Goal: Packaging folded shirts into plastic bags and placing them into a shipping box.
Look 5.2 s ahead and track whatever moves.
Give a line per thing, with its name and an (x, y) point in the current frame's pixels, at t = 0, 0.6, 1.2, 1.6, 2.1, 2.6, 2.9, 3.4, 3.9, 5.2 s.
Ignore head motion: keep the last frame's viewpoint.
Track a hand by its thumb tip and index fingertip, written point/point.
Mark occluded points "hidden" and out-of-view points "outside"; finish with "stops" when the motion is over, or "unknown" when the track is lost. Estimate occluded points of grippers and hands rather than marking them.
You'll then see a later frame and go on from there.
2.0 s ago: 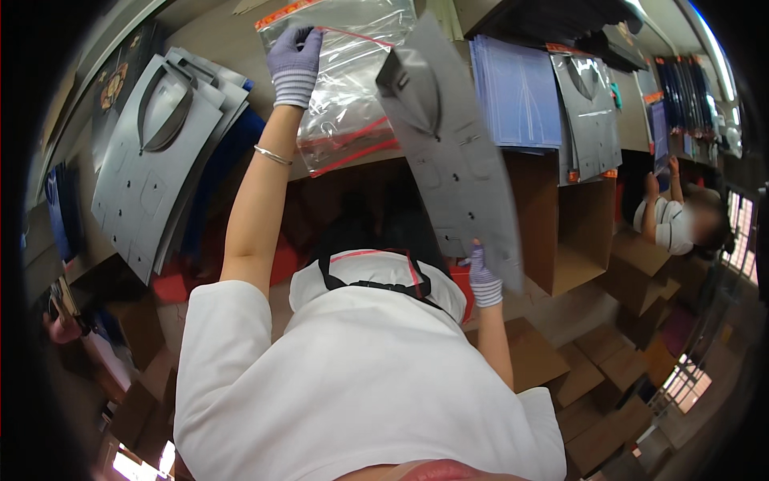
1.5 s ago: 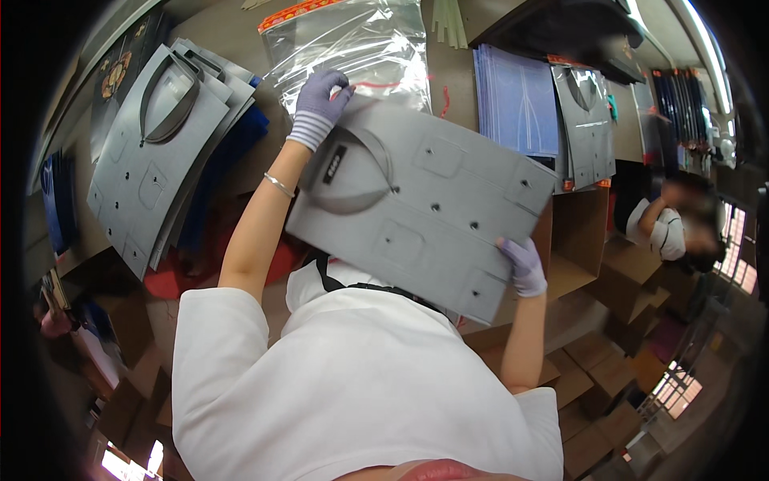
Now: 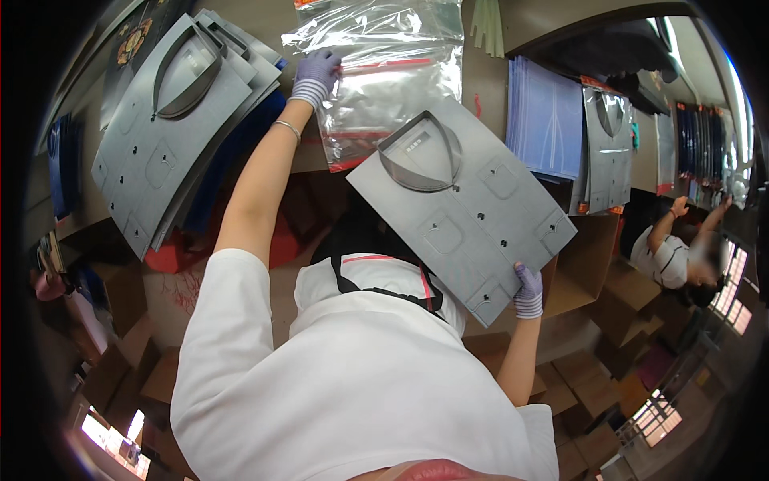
gray folded paper shirt: (466, 207) (485, 226) (449, 205) (462, 175) (453, 173) (461, 161) (417, 149) (422, 137) (423, 139) (404, 144)
clear plastic bag with orange header: (384, 54) (385, 72) (393, 59) (389, 54) (387, 58) (413, 63) (383, 58) (398, 56) (409, 57) (400, 100)
left hand: (337, 70)/(339, 60) (393, 105)/(392, 108) (387, 102)/(387, 96) (351, 116)/(352, 108) (331, 123)/(326, 120) (371, 106)/(382, 117) (345, 96)/(335, 101) (350, 96)/(348, 96) (354, 77)/(349, 77) (338, 147)/(338, 143)
right hand: (521, 265)/(518, 253) (549, 275)/(545, 263) (514, 252)/(510, 240) (508, 244)/(512, 227) (496, 245)/(502, 229) (464, 237)/(467, 229) (483, 174)/(481, 179) (488, 88)/(490, 87) (491, 97)/(490, 95) (472, 155)/(472, 153)

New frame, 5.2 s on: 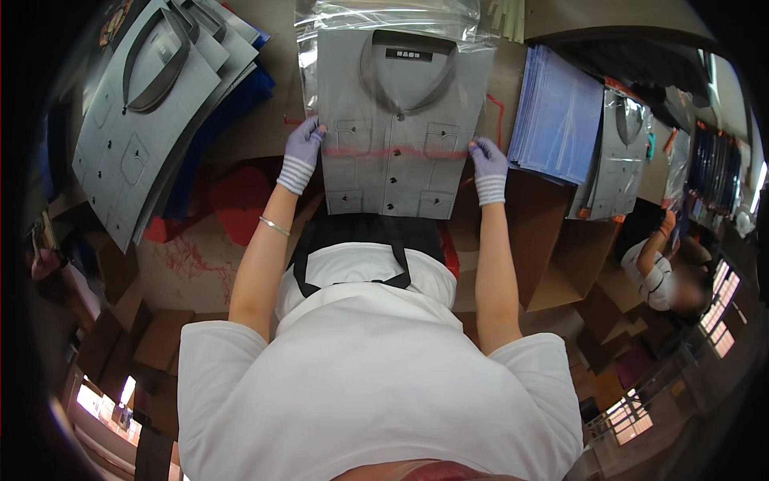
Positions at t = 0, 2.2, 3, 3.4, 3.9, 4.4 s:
gray folded paper shirt: (398, 126) (419, 83) (419, 83) (419, 83) (400, 104) (390, 109)
clear plastic bag with orange header: (396, 78) (477, 70) (455, 136) (394, 107) (392, 110) (378, 118)
blue folded paper trousers: (561, 117) (562, 169) (441, 80) (419, 67) (413, 73) (401, 82)
left hand: (324, 128)/(324, 122) (411, 98)/(411, 94) (432, 147)/(436, 139) (367, 125)/(372, 131) (343, 161)/(352, 164) (323, 159)/(332, 165)
right hand: (471, 144)/(472, 142) (544, 221)/(548, 216) (428, 152)/(420, 142) (411, 185)/(410, 177) (353, 179)/(355, 171) (338, 179)/(340, 167)

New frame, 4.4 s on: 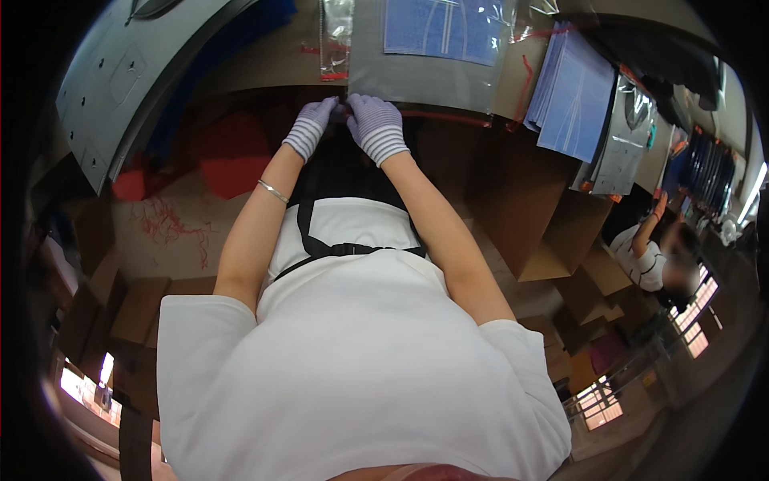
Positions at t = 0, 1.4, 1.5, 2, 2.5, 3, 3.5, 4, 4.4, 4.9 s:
gray folded paper shirt: (427, 48) outside outside (644, 188) (617, 146) (632, 149) stops
clear plastic bag with orange header: (427, 46) outside outside (642, 181) (619, 144) (634, 147) stops
blue folded paper trousers: (442, 24) outside outside (634, 168) (628, 165) (638, 163) stops
gray folded paper shirt: (120, 66) (120, 66) (120, 66) (120, 66) (120, 66) hidden (620, 132) (587, 170) (502, 128) (503, 188)
clear plastic bag with orange header: hidden hidden hidden outside outside outside (485, 0) outside outside outside
left hand: (334, 98)/(343, 106) (295, 50)/(324, 36) (302, 47)/(329, 35) (300, 43)/(326, 34) (277, 36)/(271, 11) unknown
right hand: (352, 117)/(355, 105) (493, 41)/(492, 43) (480, 23)/(492, 31) (670, 261)/(675, 248) (625, 123)/(624, 124) (469, 84)/(473, 44) (563, 168)/(580, 166) (543, 246)/(555, 241) (504, 211)/(509, 197) (543, 259)/(543, 236)

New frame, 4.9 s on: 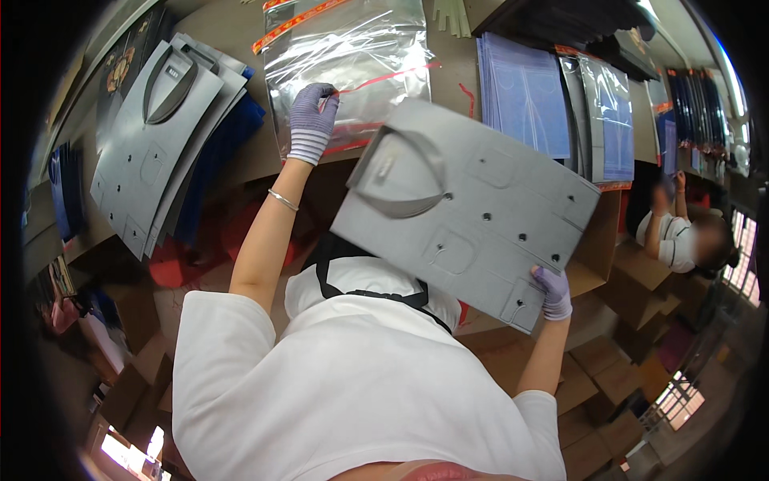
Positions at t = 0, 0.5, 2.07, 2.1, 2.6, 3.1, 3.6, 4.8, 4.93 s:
gray folded paper shirt: (469, 210) (425, 171) (414, 134) (412, 135) (414, 127) (377, 78) (390, 91) stops
clear plastic bag with orange header: (348, 66) (342, 75) (395, 72) (394, 73) (413, 122) (376, 73) (393, 73) (393, 89) (370, 86)
blue folded paper trousers: (529, 99) (529, 99) (529, 99) (529, 99) (529, 99) (529, 99) (539, 125) (391, 66) (372, 63)
left hand: (334, 97)/(331, 93) (303, 141)/(296, 128) (339, 125)/(339, 125) (343, 132)/(342, 132) (351, 221)/(350, 220) (354, 218)/(360, 217) (394, 134)/(394, 125) (407, 134)/(407, 128) (388, 128)/(388, 124)
right hand: (535, 266)/(533, 244) (483, 233)/(483, 216) (476, 113)/(476, 109) (480, 122)/(479, 117) (495, 192)/(490, 203) (410, 171)/(406, 166) (531, 179)/(525, 182) (397, 129)/(392, 117) (393, 152)/(387, 142)

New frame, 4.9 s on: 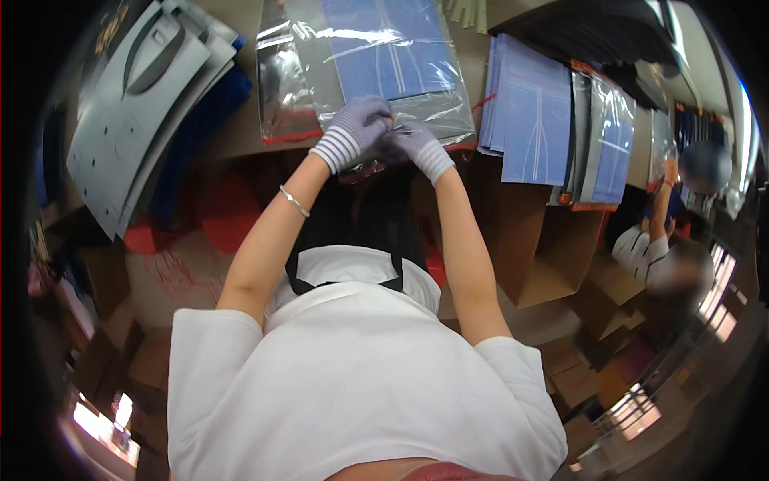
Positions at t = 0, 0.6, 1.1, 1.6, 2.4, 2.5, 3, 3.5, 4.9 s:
gray folded paper shirt: (384, 82) (384, 83) (371, 91) (358, 77) (623, 188) (638, 197) (614, 140) (613, 149) (613, 149)
clear plastic bag with orange header: (384, 78) (387, 80) (374, 87) (359, 74) (623, 181) (640, 191) (615, 137) (613, 146) (613, 146)
blue folded paper trousers: (387, 46) (393, 59) (382, 64) (367, 56) (636, 171) (648, 182) hidden hidden hidden
gray folded paper shirt: (130, 120) (130, 120) (130, 120) (130, 120) (130, 120) (130, 120) (128, 110) (399, 95) (444, 77)
clear plastic bag with orange header: (286, 84) (286, 84) (286, 84) (286, 84) (286, 84) (286, 84) (286, 84) (296, 95) (362, 73)
left hand: (390, 119)/(390, 114) (325, 155)/(336, 158) (308, 150)/(321, 159) (268, 131)/(302, 119) (269, 128)/(285, 119) (281, 127)/(293, 124) (169, 97)/(160, 60) unknown
right hand: (390, 142)/(385, 130) (341, 166)/(341, 157) (553, 262)/(556, 264) (374, 142)/(367, 143) (649, 235)/(656, 226) (657, 244)/(664, 235) (594, 149)/(609, 139) (343, 225)/(373, 175) (469, 174)/(495, 144)

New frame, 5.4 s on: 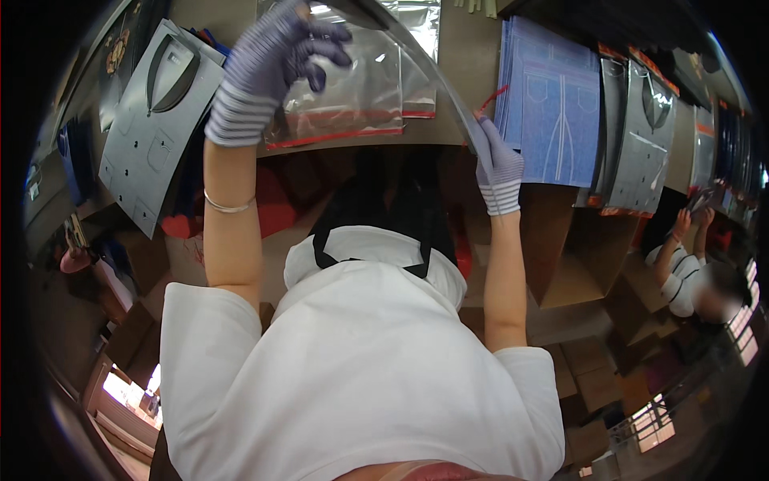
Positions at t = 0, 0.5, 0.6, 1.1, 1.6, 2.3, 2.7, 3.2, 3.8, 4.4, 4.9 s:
gray folded paper shirt: (427, 66) (482, 96) (488, 97) (458, 170) (426, 168) (402, 215) (410, 168) (413, 166) (401, 137) (397, 118) (378, 82)
clear plastic bag with orange header: (342, 78) (350, 63) (354, 58) (338, 49) (328, 42) (325, 38) (333, 47) (340, 68) (375, 41) (402, 109) (390, 68)
left hand: (306, 13)/(331, 18) (376, 77)/(381, 47) (362, 89)/(368, 65) (352, 70)/(353, 75) (347, 66)/(348, 71) (298, 59)/(299, 53) (288, 107)/(281, 96) (303, 137)/(301, 130) (339, 83)/(326, 84) (338, 206)/(338, 207) (340, 232)/(345, 230)
right hand: (482, 139)/(481, 118) (505, 178)/(507, 158) (507, 176)/(511, 162) (483, 262)/(489, 253) (437, 257)/(438, 251) (463, 302)/(473, 283) (436, 260)/(448, 236) (424, 258)/(429, 243) (491, 79)/(494, 74) (457, 198)/(458, 199) (407, 207)/(384, 181)

